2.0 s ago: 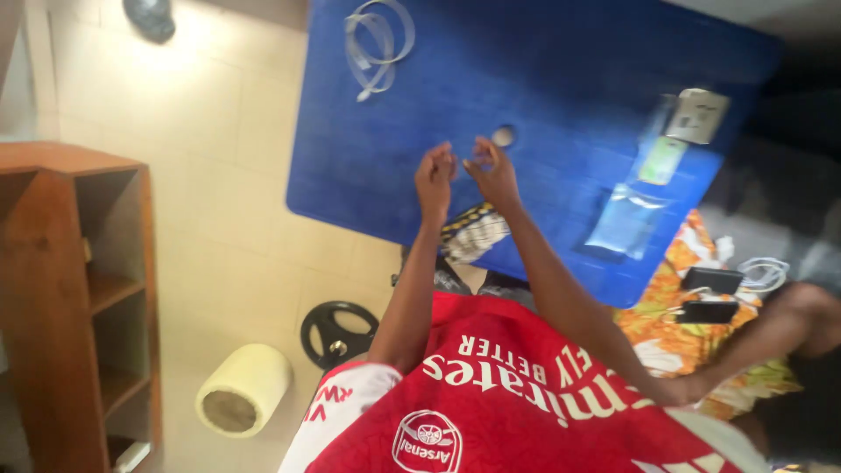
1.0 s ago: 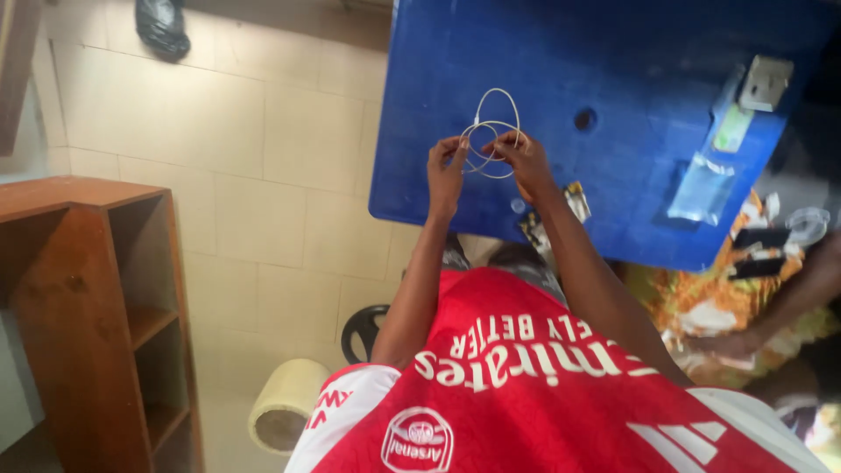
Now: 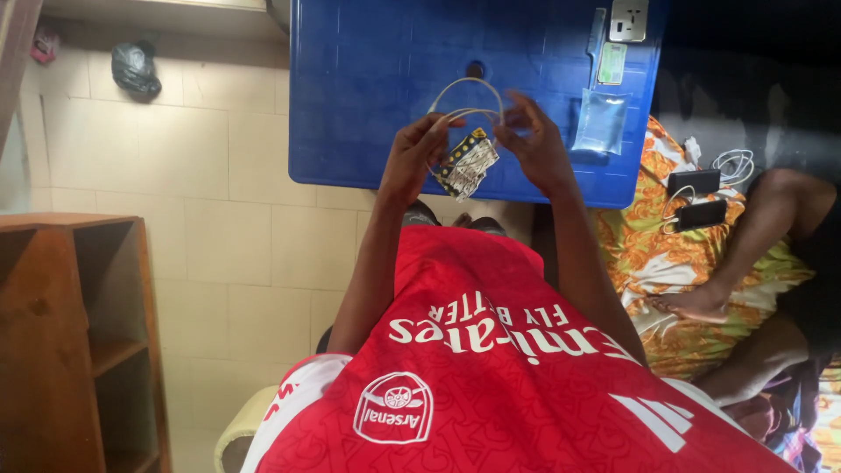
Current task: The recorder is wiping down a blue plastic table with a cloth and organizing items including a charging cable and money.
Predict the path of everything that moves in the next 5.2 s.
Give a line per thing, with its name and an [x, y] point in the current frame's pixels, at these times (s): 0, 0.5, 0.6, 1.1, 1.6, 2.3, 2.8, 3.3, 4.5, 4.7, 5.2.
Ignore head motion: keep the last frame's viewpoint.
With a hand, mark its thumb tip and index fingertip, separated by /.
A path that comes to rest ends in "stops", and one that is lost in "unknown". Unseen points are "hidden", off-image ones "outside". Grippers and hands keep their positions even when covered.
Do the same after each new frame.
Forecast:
white charging cable: [465, 108] [486, 100] [490, 88] [448, 56] [470, 66] [525, 113] [636, 109] [643, 73] [653, 71] stops
yellow, black and white patterned cloth: [465, 164] [465, 164] [465, 164] [465, 164] [465, 164] [465, 164] [465, 164] [465, 164] [493, 147] [490, 151] [502, 134]
left hand: [440, 123]/[460, 124] [438, 121]/[456, 123] [435, 122]/[454, 123] [444, 117]/[479, 115] [423, 79]/[454, 73] [505, 120]/[515, 113] [631, 91]/[628, 106] [625, 70]/[620, 65] [494, 176]/[493, 150] [477, 183]/[480, 154] [459, 151]/[457, 123]
right hand: [495, 130]/[506, 95] [556, 77]/[529, 77] [566, 63]/[536, 63] [549, 38]/[537, 18] [467, 136]/[478, 121] [532, 129]/[520, 130] [658, 110]/[645, 116] [665, 64]/[666, 67] [503, 174]/[494, 152] [492, 184]/[486, 156] [488, 155]/[491, 135]

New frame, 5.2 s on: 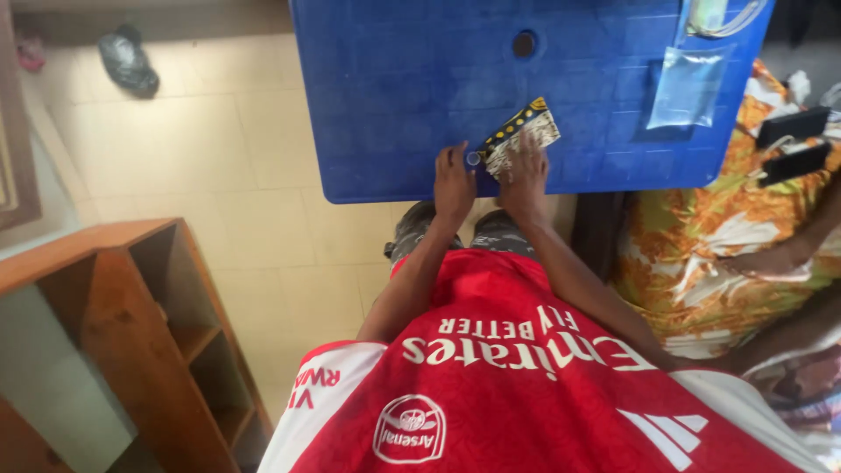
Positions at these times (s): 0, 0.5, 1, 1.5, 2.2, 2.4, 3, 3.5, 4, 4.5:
yellow, black and white patterned cloth: [520, 139] [538, 147] [538, 147] [538, 147] [538, 147] [534, 137] [518, 154] [488, 148] [503, 150] [513, 152]
small clear round cap: [473, 159] [497, 149] [687, 70] [699, 38] hidden hidden hidden hidden hidden hidden
left hand: [470, 171]/[464, 142] [493, 154]/[493, 141] [674, 69]/[679, 58] [681, 42]/[683, 31] [583, 131]/[593, 119] [508, 178]/[510, 149] [483, 169]/[466, 145] [483, 168]/[467, 148] [481, 178]/[467, 157] [465, 171]/[451, 155]
right hand: [505, 170]/[507, 148] [502, 160]/[503, 142] [684, 80]/[703, 63] [716, 49]/[715, 33] [609, 140]/[604, 113] [528, 168]/[524, 140] [515, 187]/[503, 162] [489, 182]/[487, 152] [495, 181]/[492, 156] [514, 179]/[504, 157]

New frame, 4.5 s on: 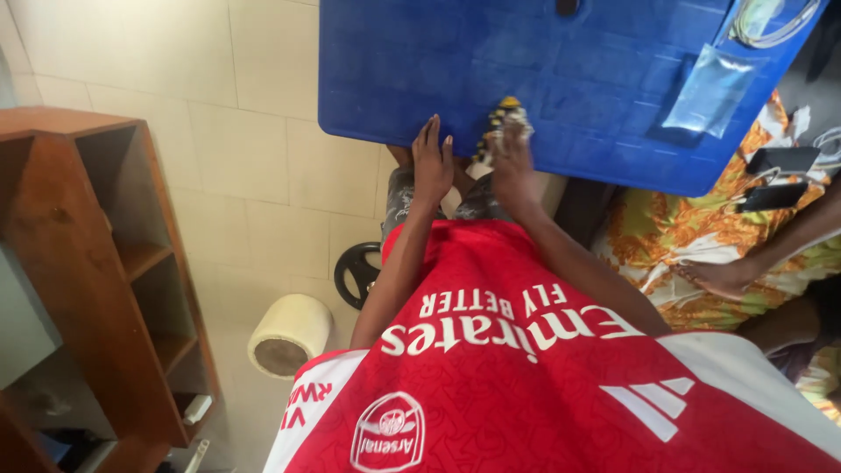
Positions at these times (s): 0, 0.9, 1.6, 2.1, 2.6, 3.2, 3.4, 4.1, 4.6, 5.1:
yellow, black and white patterned cloth: [505, 129] [420, 112] [383, 101] [438, 103] [476, 141] [468, 127] [511, 82] [533, 56] [524, 93] [442, 78]
left hand: [448, 138]/[436, 117] [418, 138]/[410, 113] [388, 130]/[378, 101] [384, 133]/[372, 102] [411, 148]/[408, 119] [417, 137]/[408, 107] [452, 114]/[449, 83] [439, 74]/[430, 55] [436, 73]/[427, 59] [415, 68]/[399, 47]
right hand: [499, 160]/[494, 132] [410, 148]/[411, 118] [395, 144]/[385, 114] [430, 129]/[431, 102] [470, 159]/[469, 133] [460, 154]/[454, 124] [498, 103]/[502, 71] [516, 82]/[523, 48] [517, 121]/[518, 88] [448, 100]/[438, 68]

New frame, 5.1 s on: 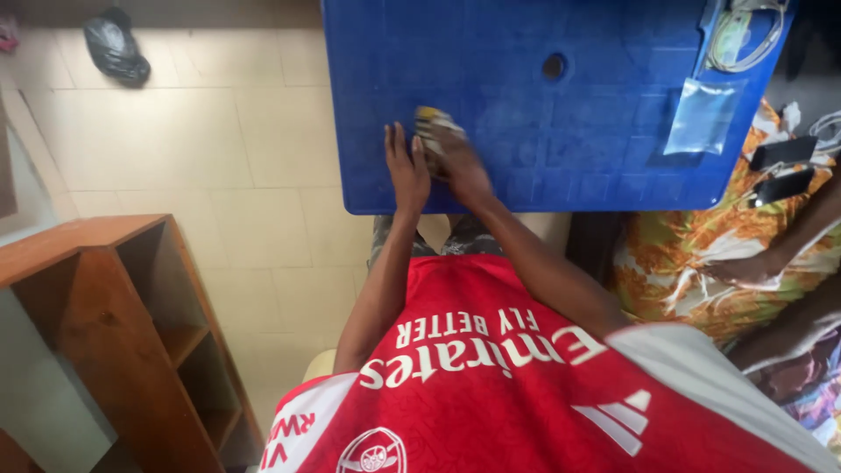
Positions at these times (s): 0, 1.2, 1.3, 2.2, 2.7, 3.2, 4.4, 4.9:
yellow, black and white patterned cloth: [439, 138] [391, 139] [423, 136] [462, 102] [398, 121] [389, 107] [517, 114] [430, 131]
left hand: [414, 139]/[396, 121] [392, 142]/[385, 127] [389, 143]/[382, 126] [379, 144]/[366, 126] [369, 143]/[359, 127] [365, 154]/[357, 137] [408, 174]/[394, 154] [403, 147]/[389, 122]
right hand: [449, 157]/[435, 131] [394, 181]/[388, 155] [431, 158]/[429, 131] [460, 125]/[452, 95] [405, 146]/[388, 128] [394, 137]/[382, 113] [511, 129]/[510, 100] [431, 164]/[421, 140]

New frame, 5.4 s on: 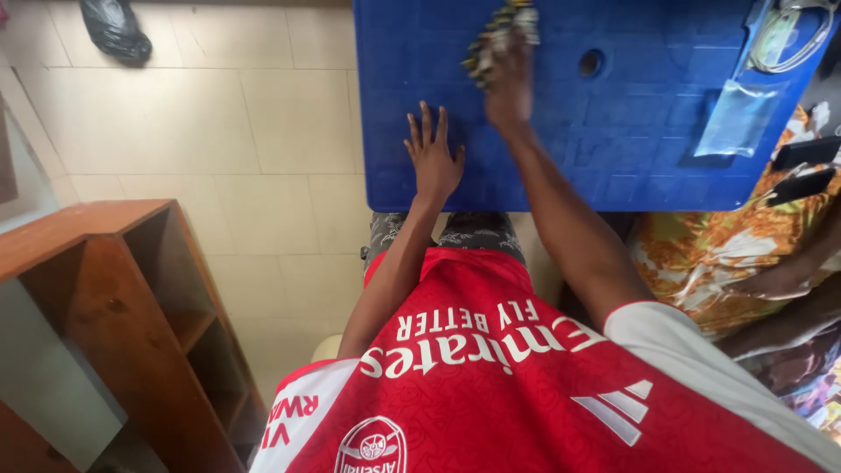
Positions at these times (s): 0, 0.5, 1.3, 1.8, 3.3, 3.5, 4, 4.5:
yellow, black and white patterned cloth: [502, 42] [543, 64] [553, 7] [515, 64] [433, 18] [510, 67] [451, 1] [444, 82]
left hand: [459, 149]/[441, 108] [464, 121]/[449, 93] [462, 115]/[451, 91] [436, 125]/[430, 92] [392, 104]/[377, 77] [437, 104]/[420, 63] [430, 91]/[431, 43] [440, 95]/[441, 64]
right hand: [494, 73]/[490, 34] [538, 93]/[534, 58] [547, 31]/outside [517, 86]/[510, 64] [439, 54]/[414, 31] [508, 96]/[502, 57] [466, 33]/[437, 3] [452, 125]/[448, 97]

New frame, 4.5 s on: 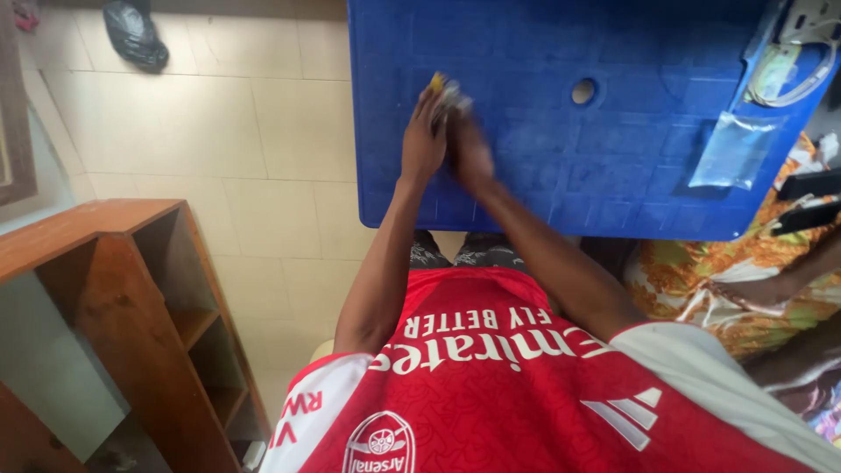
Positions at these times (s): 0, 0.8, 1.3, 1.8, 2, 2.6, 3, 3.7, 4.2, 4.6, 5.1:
yellow, black and white patterned cloth: [447, 101] [513, 77] [456, 230] [473, 162] [461, 232] [502, 175] [496, 179] [542, 116] [578, 38] [566, 48] outside
left hand: [440, 117]/[442, 88] [435, 175]/[436, 155] [451, 202]/[456, 196] [453, 183]/[453, 162] [464, 192]/[464, 182] [489, 181]/[491, 171] [491, 175]/[491, 159] [485, 152]/[489, 111] [471, 161]/[482, 108] [491, 170]/[487, 105] [489, 172]/[487, 106]
right hand: [452, 142]/[450, 116] [507, 103]/[507, 66] [460, 225]/[453, 231] [481, 178]/[475, 155] [452, 232]/[452, 224] [519, 155]/[526, 133] [493, 185]/[496, 154] [502, 151]/[508, 121] [551, 69]/[546, 31] [551, 82]/[542, 42] [561, 15]/outside

